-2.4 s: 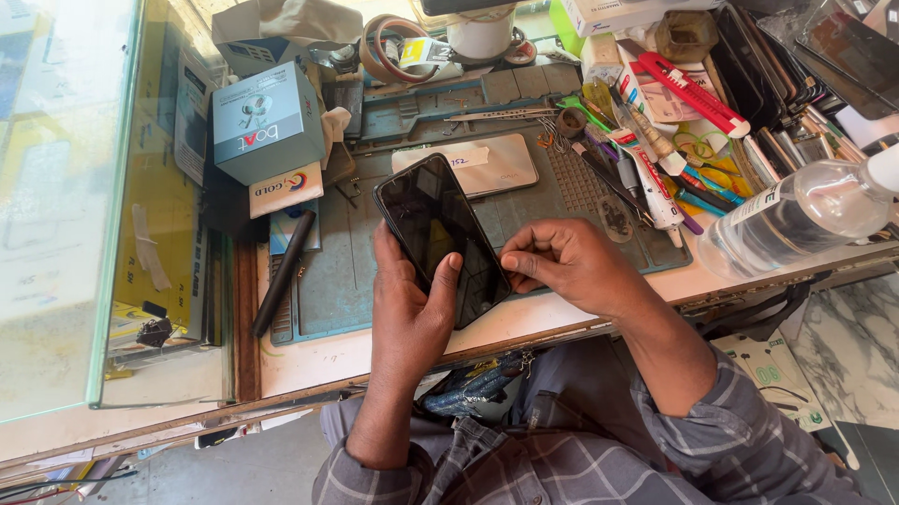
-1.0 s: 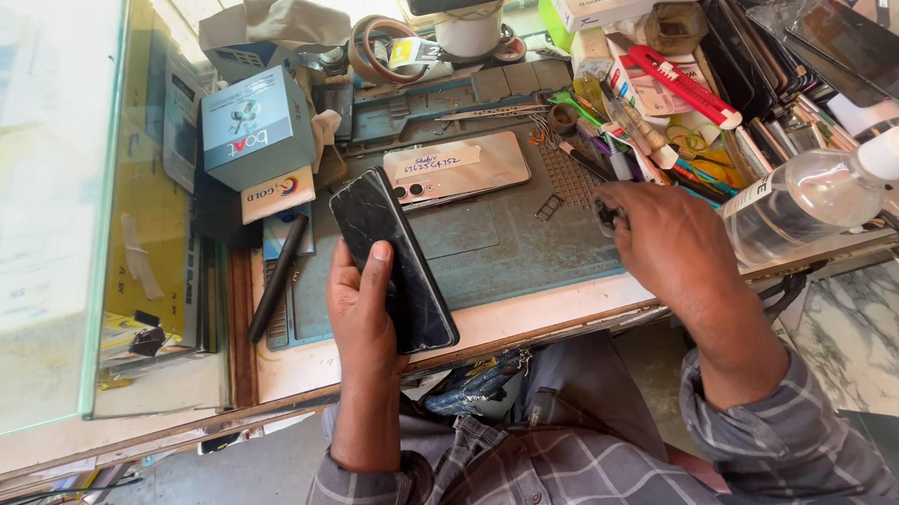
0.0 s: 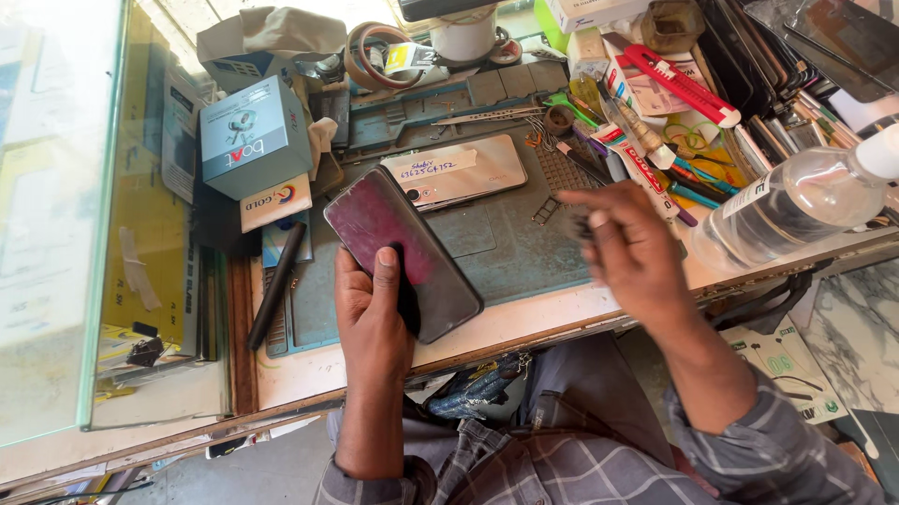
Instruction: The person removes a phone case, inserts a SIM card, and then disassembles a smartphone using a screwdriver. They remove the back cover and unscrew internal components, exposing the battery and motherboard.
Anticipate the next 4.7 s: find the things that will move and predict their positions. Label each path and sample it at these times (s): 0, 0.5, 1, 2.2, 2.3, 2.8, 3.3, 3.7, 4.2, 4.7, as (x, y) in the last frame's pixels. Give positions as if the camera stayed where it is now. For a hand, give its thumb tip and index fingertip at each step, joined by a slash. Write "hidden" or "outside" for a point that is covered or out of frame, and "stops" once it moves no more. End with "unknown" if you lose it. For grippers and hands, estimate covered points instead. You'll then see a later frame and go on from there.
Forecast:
black smartphone: (405, 254) (414, 254) (406, 291) (429, 312) (429, 315) (424, 319) (415, 304) (461, 234) (485, 233) (478, 245)
flat oval metal pry tool: (584, 229) (522, 257) (525, 267) (502, 302) (499, 303) (457, 329) (481, 320) (510, 251) (501, 245) (490, 239)
left hand: (389, 251)/(379, 221) (442, 265)/(413, 235) (388, 304)/(376, 280) (407, 324)/(406, 302) (408, 325)/(407, 302) (439, 334)/(440, 310) (425, 326)/(411, 285) (453, 257)/(432, 237) (497, 252)/(465, 237) (519, 260)/(481, 208)
right hand: (590, 218)/(569, 201) (513, 264)/(513, 255) (506, 277)/(507, 262) (519, 311)/(511, 294) (516, 311)/(506, 295) (480, 329)/(449, 312) (455, 305)/(447, 283) (490, 240)/(494, 221) (507, 229)/(503, 217) (527, 247)/(486, 229)

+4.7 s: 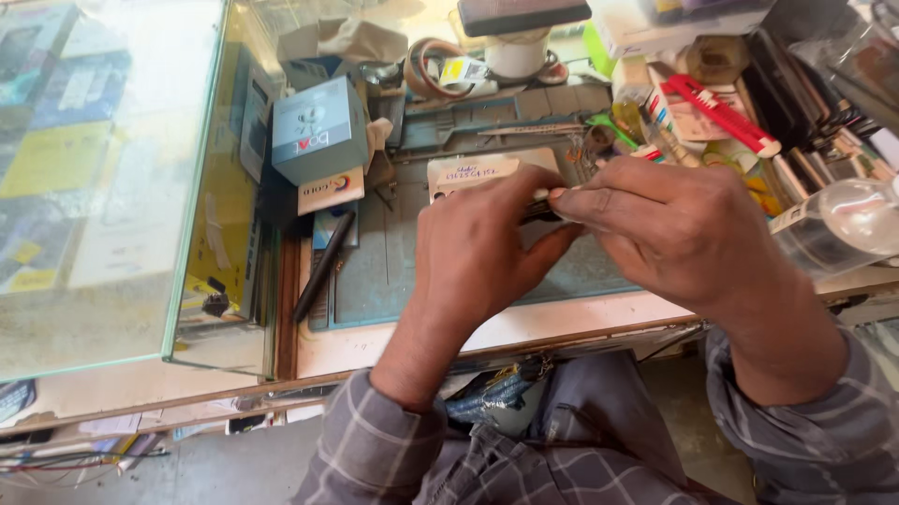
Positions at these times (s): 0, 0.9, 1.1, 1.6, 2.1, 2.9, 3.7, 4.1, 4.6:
black smartphone: (542, 210) (525, 222) (527, 221) (536, 223) (529, 223) (537, 231) (532, 238) (555, 209) (528, 248)
flat oval metal pry tool: (562, 201) (604, 192) (617, 192) (590, 211) (618, 206) hidden hidden hidden hidden
left hand: (579, 228)/(551, 175) (580, 226)/(515, 187) (580, 223)/(515, 187) (582, 225)/(519, 190) (578, 225)/(516, 190) (591, 242)/(532, 198) (599, 252)/(537, 203) (568, 249)/(525, 198) (510, 276)/(500, 236)
right hand: (591, 215)/(556, 193) (598, 196)/(573, 171) (595, 198)/(588, 169) (592, 220)/(586, 194) (601, 214)/(607, 190) (583, 239)/(568, 217) (554, 240)/(523, 215) (581, 184)/(566, 153) (580, 237)/(577, 219)

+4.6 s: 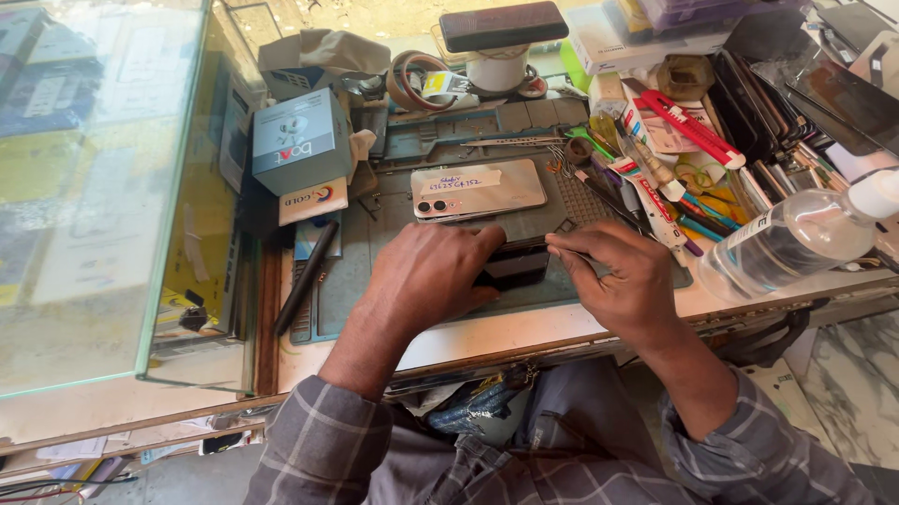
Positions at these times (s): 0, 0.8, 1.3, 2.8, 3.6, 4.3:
black smartphone: (508, 264) (479, 279) (477, 279) (485, 273) (482, 279) (485, 280)
phone back cover, blue-purple with black inside: hidden (456, 266) (453, 273) (484, 264) (481, 271) (483, 272)
left hand: (491, 291)/(481, 252) (469, 291)/(446, 266) (456, 300)/(436, 281) (446, 288)/(440, 269) (448, 316)/(444, 243) (456, 320)/(446, 247)
right hand: (557, 253)/(553, 235) (521, 274)/(503, 261) (503, 272)/(501, 256) (527, 279)/(520, 252) (523, 300)/(505, 236) (527, 302)/(504, 246)

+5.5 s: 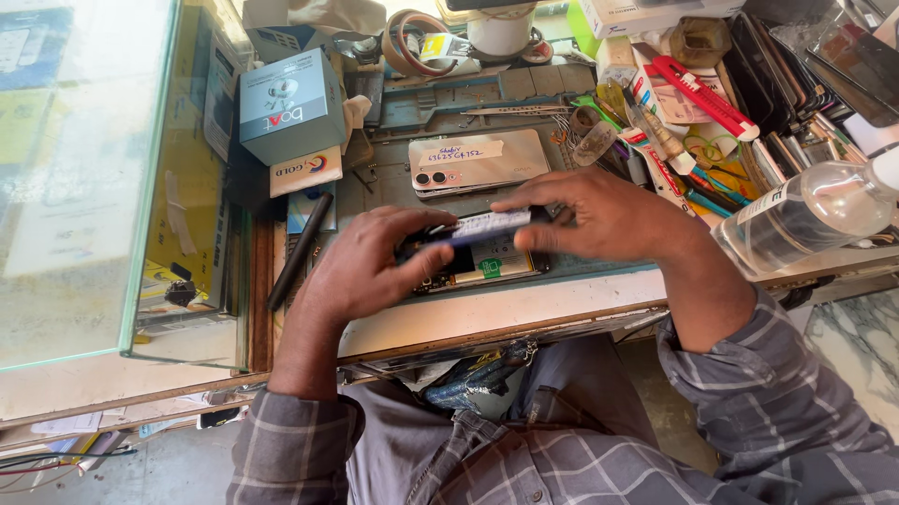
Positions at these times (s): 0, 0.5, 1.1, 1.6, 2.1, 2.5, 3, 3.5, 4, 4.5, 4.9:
phone back cover, blue-purple with black inside: (478, 230) (471, 206) (437, 164) (481, 163) stops
small black SIM tray: hidden hidden (570, 208) (547, 191) (524, 174) (506, 161) stops
white and red glue tube: (656, 171) (656, 171) (656, 171) (656, 171) (656, 171) (656, 171) (649, 144) (627, 49) (608, 91) stops
grey precision screwdriver: (638, 168) (638, 168) (638, 168) (638, 168) (638, 168) (638, 168) (638, 168) hidden hidden hidden (587, 141)
left hand: (451, 255)/(448, 221) (415, 219)/(415, 199) (378, 183)/(376, 172) (422, 151)/(411, 133) (444, 159)/(426, 126) (470, 173)/(458, 170) (479, 182)/(467, 178) (477, 188)/(464, 184) (477, 191)/(462, 193) (477, 190)/(463, 190) (492, 213)/(480, 201)
right hand: (523, 249)/(498, 206) (526, 203)/(520, 193) (585, 208)/(575, 194) (568, 182)/(576, 172) (553, 127)/(547, 116) (709, 148)/(673, 117) (650, 170)/(673, 148) (632, 67)/(641, 42) (622, 157)/(639, 149) (641, 125)/(663, 130) (583, 147)/(584, 114)

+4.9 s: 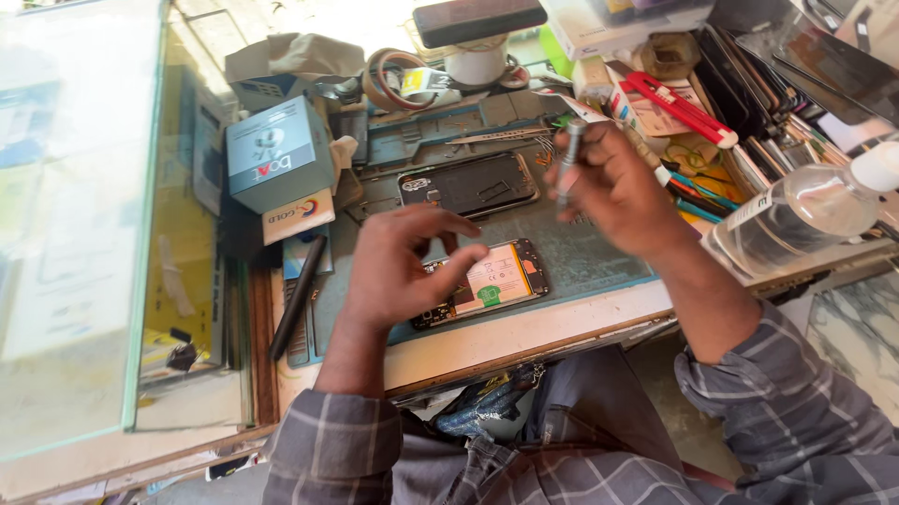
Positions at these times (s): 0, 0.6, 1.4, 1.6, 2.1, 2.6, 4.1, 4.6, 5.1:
grey precision screwdriver: (569, 166) (547, 189) (557, 180) (578, 180) (713, 206) outside hidden hidden hidden
left hand: (481, 249)/(469, 237) (496, 249)/(479, 248) (482, 234)/(456, 231) (473, 224)/(448, 228) (657, 308)/(619, 272) outside (408, 295)/(374, 263) unknown
right hand: (565, 173)/(562, 140) (535, 218)/(547, 151) (543, 208)/(559, 143) (574, 198)/(572, 147) (833, 191)/(811, 134) outside unknown

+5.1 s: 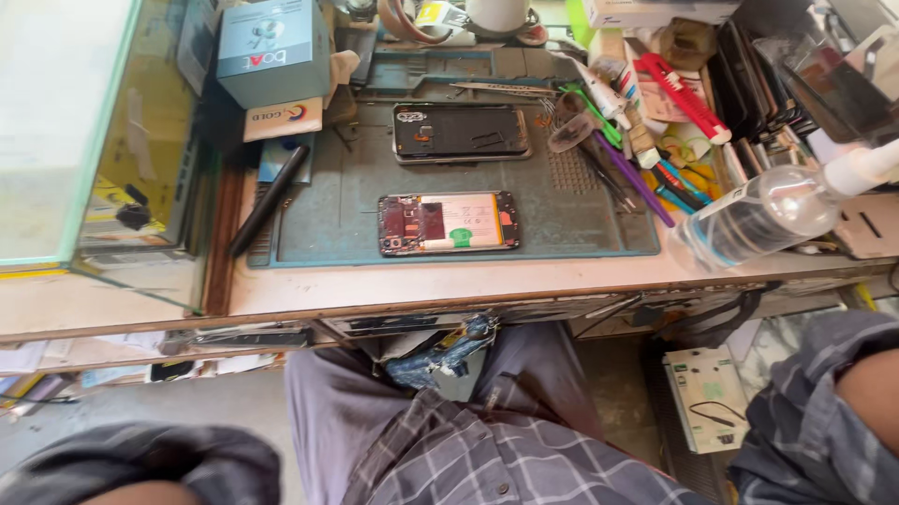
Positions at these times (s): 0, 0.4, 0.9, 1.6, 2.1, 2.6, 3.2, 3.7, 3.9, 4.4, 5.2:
grey precision screwdriver: hidden (869, 121) (572, 135) (528, 108) (520, 130) stops
left hand: (346, 457)/(304, 390) (388, 164)/(372, 124) (461, 156)/(458, 134) (447, 196)/(441, 169) (447, 193)/(436, 167) (447, 187)/(432, 167) (446, 163)/(436, 154) (445, 162)/(436, 151) (444, 160)/(436, 147) (445, 153)/(435, 142) (439, 141)/(428, 134)

